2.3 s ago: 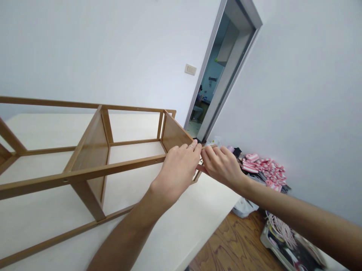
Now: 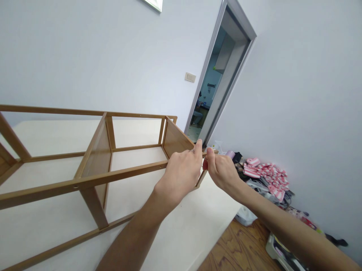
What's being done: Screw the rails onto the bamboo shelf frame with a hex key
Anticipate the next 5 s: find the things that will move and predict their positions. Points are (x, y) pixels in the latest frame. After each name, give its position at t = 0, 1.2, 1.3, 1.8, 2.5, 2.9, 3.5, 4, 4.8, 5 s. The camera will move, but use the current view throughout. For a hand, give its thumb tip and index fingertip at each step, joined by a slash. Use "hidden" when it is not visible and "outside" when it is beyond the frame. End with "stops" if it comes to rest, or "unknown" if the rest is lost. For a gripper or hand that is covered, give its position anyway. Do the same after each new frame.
left hand: (193, 163)/(199, 143) (200, 163)/(203, 156) (199, 163)/(201, 157) (199, 164)/(201, 157) (198, 164)/(200, 158) (198, 163)/(200, 157) (199, 163)/(200, 156) stops
right hand: (206, 149)/(205, 171) (213, 157)/(213, 153) (212, 156)/(214, 154) (211, 159)/(205, 149) (209, 160)/(207, 150) (210, 160)/(207, 150) (210, 161)/(206, 150) (210, 160)/(208, 150) (209, 152)/(214, 158) (209, 151)/(216, 160)

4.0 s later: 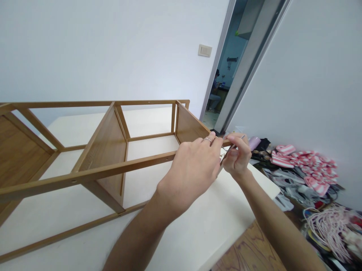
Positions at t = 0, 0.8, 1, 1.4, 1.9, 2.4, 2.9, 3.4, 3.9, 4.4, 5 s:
right hand: (231, 150)/(228, 137) (230, 140)/(237, 147) (231, 139)/(239, 151) (231, 145)/(226, 147) (230, 145)/(224, 147) (228, 152)/(229, 141) (227, 148)/(230, 145) (225, 149)/(230, 141) (225, 149)/(230, 149) (227, 154)/(224, 156) (224, 155)/(213, 163)

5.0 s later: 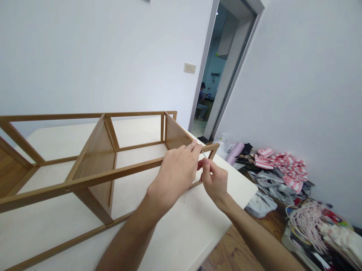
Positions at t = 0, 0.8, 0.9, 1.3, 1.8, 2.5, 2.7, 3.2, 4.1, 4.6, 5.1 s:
left hand: (194, 156)/(199, 152) (188, 155)/(198, 149) (187, 155)/(198, 148) (188, 156)/(196, 149) (197, 158)/(199, 146) (192, 161)/(199, 148) (189, 161)/(199, 149) (190, 167)/(200, 139) (188, 162)/(197, 134) (188, 161)/(197, 147) (188, 161)/(198, 151)
right hand: (205, 159)/(197, 167) (203, 161)/(207, 175) (203, 161)/(208, 176) (200, 161)/(197, 179) (203, 157)/(195, 184) (200, 166)/(197, 174) (206, 165)/(202, 164) (190, 165)/(199, 160) (197, 151)/(205, 158) (204, 140)/(206, 165) (213, 141)/(203, 161)

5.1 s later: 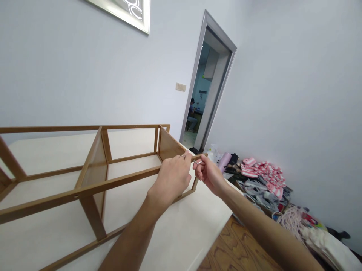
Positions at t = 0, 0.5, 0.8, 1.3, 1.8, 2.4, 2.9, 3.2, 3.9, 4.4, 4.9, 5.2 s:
left hand: (181, 169)/(190, 160) (182, 169)/(189, 157) (182, 169)/(189, 156) (179, 165)/(188, 158) (187, 166)/(189, 155) (184, 167)/(189, 155) (182, 166)/(187, 158) (180, 170)/(190, 153) (186, 172)/(190, 141) (179, 166)/(187, 144) (181, 166)/(188, 148) (182, 166)/(189, 151)
right hand: (202, 151)/(194, 168) (202, 156)/(193, 170) (200, 159)/(201, 166) (197, 164)/(203, 175) (197, 161)/(186, 180) (190, 169)/(190, 174) (194, 163)/(196, 167) (199, 164)/(197, 167) (192, 160)/(197, 167) (195, 149)/(195, 174) (194, 151)/(196, 168) (196, 153)/(199, 163)

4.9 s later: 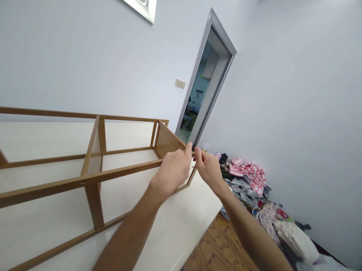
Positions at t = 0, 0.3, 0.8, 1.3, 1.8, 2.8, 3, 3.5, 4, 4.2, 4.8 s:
metal hex key: hidden (195, 155) (205, 157) (196, 164) (192, 167) hidden hidden (206, 168) hidden hidden hidden
small screw: hidden hidden hidden hidden hidden hidden hidden hidden (194, 170) (151, 150) (118, 143)
left hand: (182, 160)/(189, 144) (183, 161)/(190, 147) (185, 157)/(188, 157) (191, 155)/(185, 154) (190, 156)/(185, 157) (159, 236)/(159, 243) (121, 270)/outside (60, 245)/(67, 241) (76, 177)/(64, 183) (76, 174)/(74, 180) (97, 182)/(93, 188)
right hand: (195, 147)/(196, 164) (197, 149)/(198, 159) (210, 148)/(207, 158) (202, 166)/(203, 164) (195, 166)/(198, 164) (195, 168)/(197, 165) (196, 166)/(198, 164) (203, 165)/(202, 167) (202, 163)/(201, 161) (156, 149)/(153, 148) (124, 139)/(120, 148)

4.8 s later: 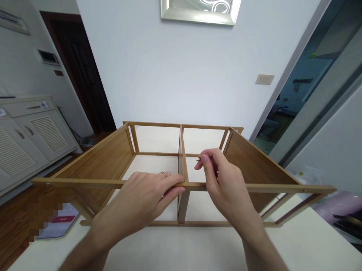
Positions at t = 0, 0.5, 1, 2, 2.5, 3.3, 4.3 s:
metal hex key: hidden (211, 169) (213, 175) (212, 204) (204, 209) (200, 203) (192, 200)
small screw: (199, 160) (194, 162) (193, 169) (190, 195) (188, 198) (185, 193) (185, 191)
left hand: (181, 188)/(177, 190) (180, 190)/(173, 195) (175, 190)/(173, 192) (179, 192)/(185, 180) (178, 192)/(171, 194) unknown
right hand: (204, 157)/(200, 165) (200, 162)/(196, 167) (198, 164)/(196, 170) (197, 200)/(193, 199) (196, 207)/(192, 214) (193, 199)/(191, 207) (189, 195)/(186, 200)

